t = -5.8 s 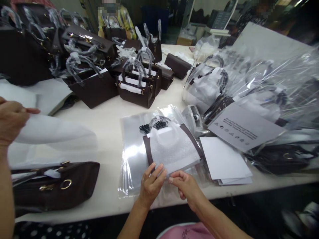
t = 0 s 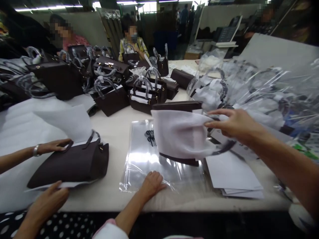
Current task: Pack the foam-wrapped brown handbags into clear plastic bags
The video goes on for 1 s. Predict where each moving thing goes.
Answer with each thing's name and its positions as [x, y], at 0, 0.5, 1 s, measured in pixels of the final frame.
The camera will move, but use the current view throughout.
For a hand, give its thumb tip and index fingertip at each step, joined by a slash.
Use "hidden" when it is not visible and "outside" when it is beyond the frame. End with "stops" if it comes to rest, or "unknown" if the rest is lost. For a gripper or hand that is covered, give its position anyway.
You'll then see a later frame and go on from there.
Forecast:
foam-wrapped brown handbag: [180, 133] [167, 138] [169, 136]
clear plastic bag: [159, 166] [162, 164] [165, 162]
left hand: [166, 184]/[161, 182] [162, 179]/[159, 184] [162, 175]/[161, 179]
right hand: [207, 122]/[211, 117] [152, 125]/[148, 120] [184, 174]/[181, 175]

